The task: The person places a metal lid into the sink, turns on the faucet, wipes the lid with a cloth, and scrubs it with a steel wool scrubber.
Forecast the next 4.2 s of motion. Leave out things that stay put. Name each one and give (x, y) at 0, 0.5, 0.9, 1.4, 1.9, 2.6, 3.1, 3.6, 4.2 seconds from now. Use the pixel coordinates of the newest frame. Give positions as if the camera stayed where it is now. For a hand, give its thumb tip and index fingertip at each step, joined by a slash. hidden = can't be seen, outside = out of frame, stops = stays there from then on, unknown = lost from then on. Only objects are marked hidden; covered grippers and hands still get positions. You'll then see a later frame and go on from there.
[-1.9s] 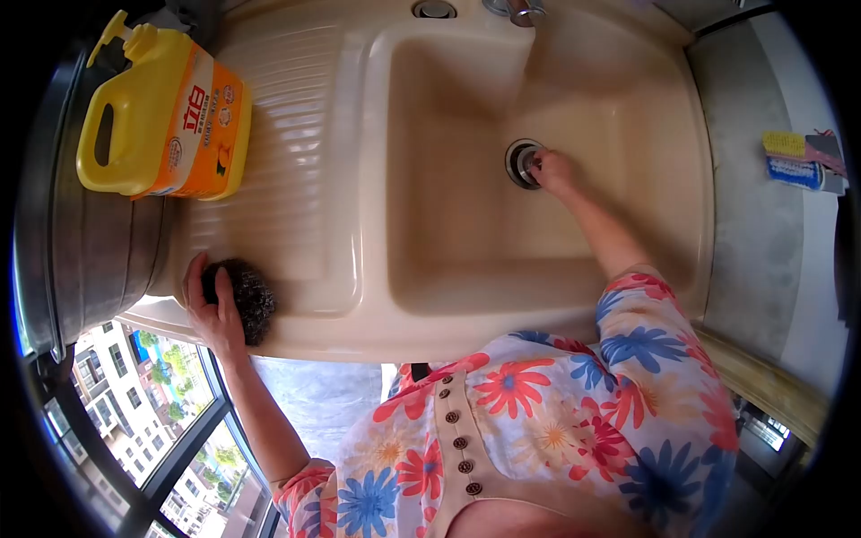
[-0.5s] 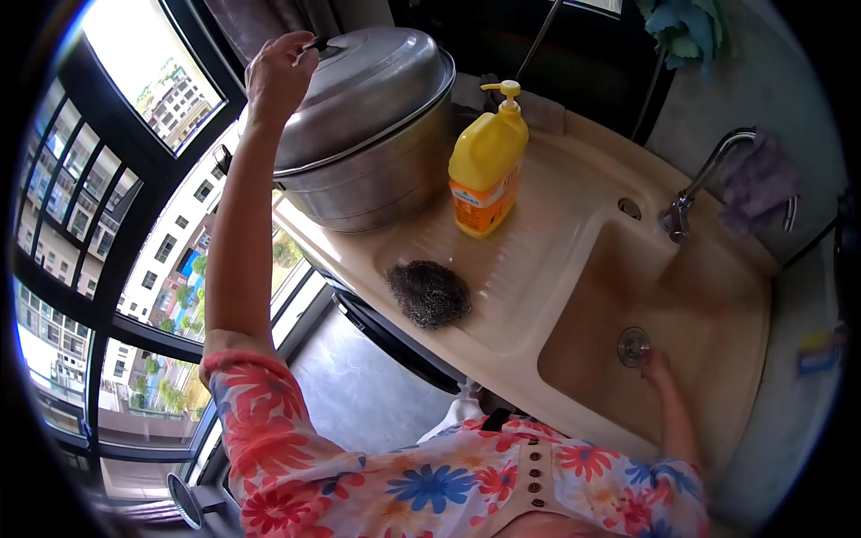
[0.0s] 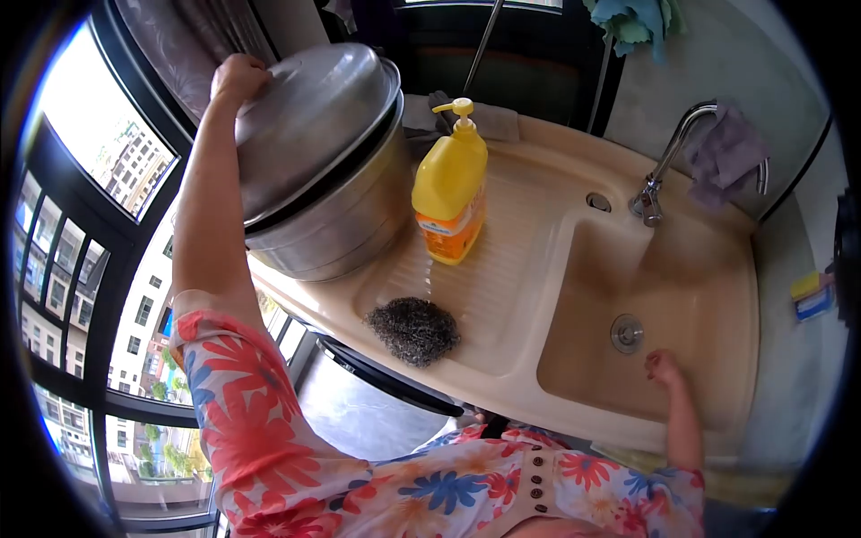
domed metal lid with black knob: (316, 121) (364, 137) (627, 356) (666, 341) (663, 355) (644, 358) (653, 355) stops
left hand: (267, 77)/(263, 69) outside (710, 313)/(712, 279) (711, 310)/(715, 296) (683, 322)/(688, 314) (600, 323)/(600, 305) (572, 325)/(578, 318) (575, 326)/(581, 322) (492, 335)/(494, 311)
right hand: (647, 362)/(648, 359) (665, 328)/(662, 323) (721, 347)/(707, 347) (738, 367)/(730, 365) (721, 380)/(716, 379) (692, 416)/(696, 422) (655, 217)/(652, 193) (705, 227)/(700, 217) (724, 219)/(719, 214)

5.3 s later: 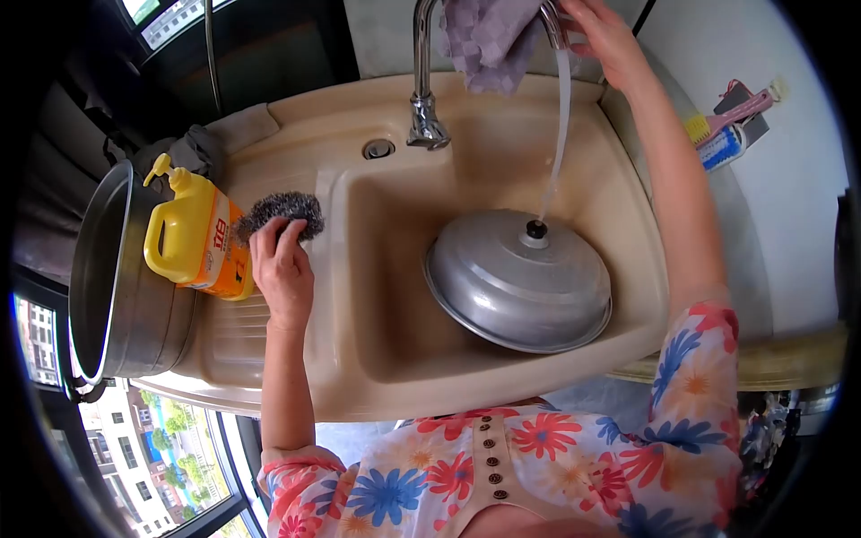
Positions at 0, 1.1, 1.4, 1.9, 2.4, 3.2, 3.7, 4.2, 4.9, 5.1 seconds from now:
steel wool scrubber: (284, 217) (295, 254) stops
purple cloth: (491, 40) (484, 208) (537, 207) (470, 241) (527, 206) (585, 244) (506, 224) (542, 189) (510, 188) (473, 204)
left hand: (289, 245)/(300, 223) (432, 271)/(444, 269) (438, 263)/(447, 256) (428, 255)/(446, 257) (434, 252)/(453, 255) (448, 268)/(458, 262) (448, 273)/(457, 269) stops
right hand: outside (476, 216)/(482, 212) (526, 205)/(534, 215) (480, 306)/(462, 289) (527, 202)/(529, 205) (589, 260)/(587, 252) (485, 243)/(480, 228) (549, 169)/(541, 169) (525, 183)/(509, 166) (469, 209)/(450, 194)

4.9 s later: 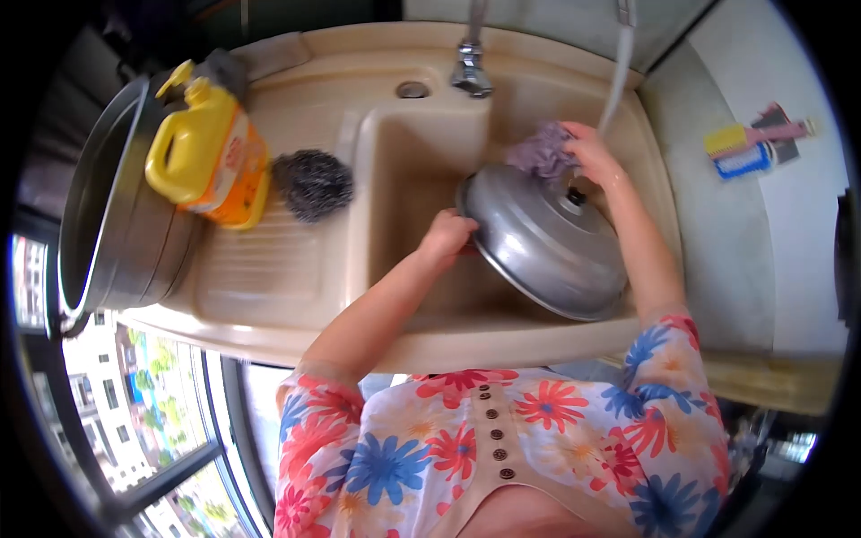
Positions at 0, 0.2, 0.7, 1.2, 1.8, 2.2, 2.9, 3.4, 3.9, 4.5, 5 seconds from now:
domed metal lid with black knob: (543, 239) (535, 246) (541, 219) (538, 240) (550, 241) (520, 252) stops
steel wool scrubber: (312, 184) (312, 184) (301, 180) (556, 144) (589, 152) (574, 176) (511, 165) (417, 141) (341, 116) (311, 108) (449, 136)
purple cloth: (542, 152) (505, 161) (467, 181) (428, 203) stops
yellow dish soap pump bottle: (209, 155) (209, 155) (209, 155) (209, 155) (209, 155) (209, 155) (229, 166) (239, 161) (225, 162) (241, 164) (246, 157)
left hand: (478, 221)/(479, 218) (477, 225)/(475, 221) (492, 226)/(485, 205) (476, 232)/(466, 224) (470, 230)/(459, 205) (241, 119)/(232, 81) (192, 125)/(200, 96) (236, 83)/(218, 71) (218, 56)/(239, 52) (244, 65)/(257, 58) (239, 45)/(247, 37)
right hand: (562, 149)/(547, 129) (505, 162)/(486, 145) (316, 210)/(290, 184) (561, 137)/(550, 129) (598, 148)/(587, 139) (577, 171)/(571, 158) (514, 157)/(503, 144) (418, 131)/(405, 123) (345, 100)/(330, 93) (315, 96)/(301, 88) (468, 128)/(444, 117)

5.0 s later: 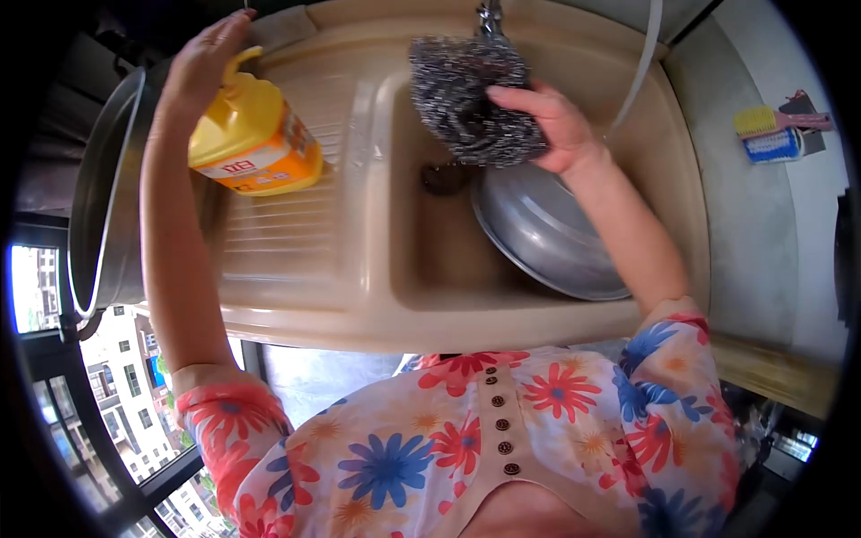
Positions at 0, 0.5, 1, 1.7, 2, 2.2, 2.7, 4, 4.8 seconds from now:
domed metal lid with black knob: (546, 226) (567, 225) (563, 225) (566, 208) (594, 170) (594, 155) (578, 155) (570, 168) (567, 167)
steel wool scrubber: (475, 102) (544, 174) (509, 146) (565, 175) (610, 155) (593, 156) (550, 147) (547, 124) (556, 96)
left hand: (237, 19)/(246, 10) (475, 184)/(471, 195) (472, 191)/(481, 203) (486, 166)/(499, 170) (538, 123)/(544, 127) (538, 116)/(541, 118) (494, 114)/(506, 127) (499, 117)/(506, 127) (495, 122)/(497, 131)
right hand: (496, 93)/(469, 81) (547, 191)/(543, 172) (526, 161)/(517, 152) (576, 196)/(566, 178) (620, 177)/(616, 154) (590, 182)/(595, 147) (545, 167)/(552, 134) (551, 128)/(551, 115) (562, 98)/(559, 88)

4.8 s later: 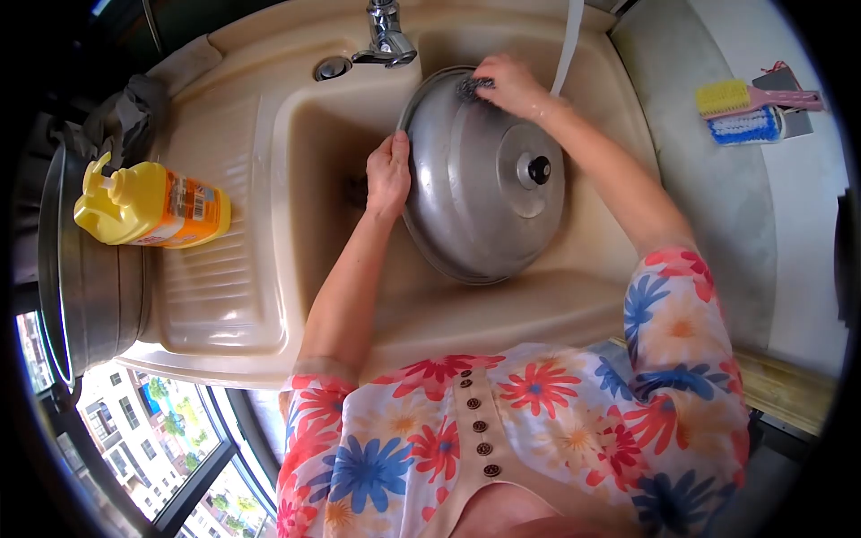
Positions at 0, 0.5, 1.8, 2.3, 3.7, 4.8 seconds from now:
domed metal lid with black knob: (483, 175) (483, 179) (483, 192) (500, 196) (492, 175) (482, 184)
steel wool scrubber: (474, 89) (455, 119) (444, 118) (467, 123) (473, 67) (452, 159)
left hand: (400, 133)/(408, 139) (401, 132)/(415, 145) (397, 125)/(426, 132) (438, 121)/(463, 141) (416, 122)/(434, 136) (391, 126)/(413, 141)
right hand: (481, 90)/(477, 80) (459, 121)/(458, 107) (443, 124)/(445, 114) (467, 137)/(468, 120) (470, 70)/(470, 62) (447, 192)/(436, 160)

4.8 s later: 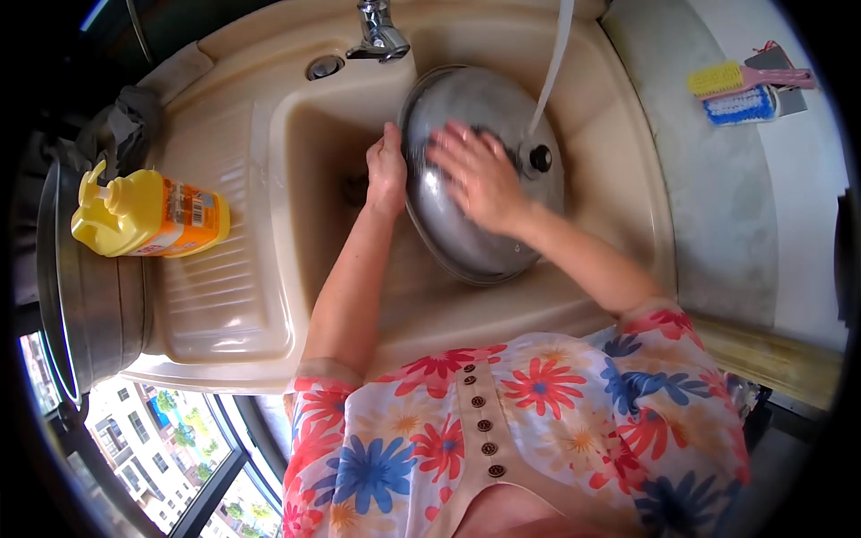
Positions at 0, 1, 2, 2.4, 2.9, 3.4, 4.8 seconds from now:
domed metal lid with black knob: (482, 175) (484, 182) (483, 179) (485, 177) (487, 185) (461, 189) (452, 174)
steel wool scrubber: (451, 151) (445, 141) (460, 132) (464, 101) (440, 75) (466, 63) (485, 80)
left hand: (387, 121)/(410, 135) (389, 126)/(417, 125) (388, 130)/(410, 139) (393, 128)/(419, 133) (413, 109)/(427, 125) (361, 149)/(390, 162) (340, 139)/(370, 153)
right hand: (447, 184)/(435, 152) (436, 167)/(428, 144) (461, 152)/(455, 129) (455, 122)/(455, 97) (454, 82)/(447, 75) (441, 44)/(431, 38) (482, 72)/(479, 60)

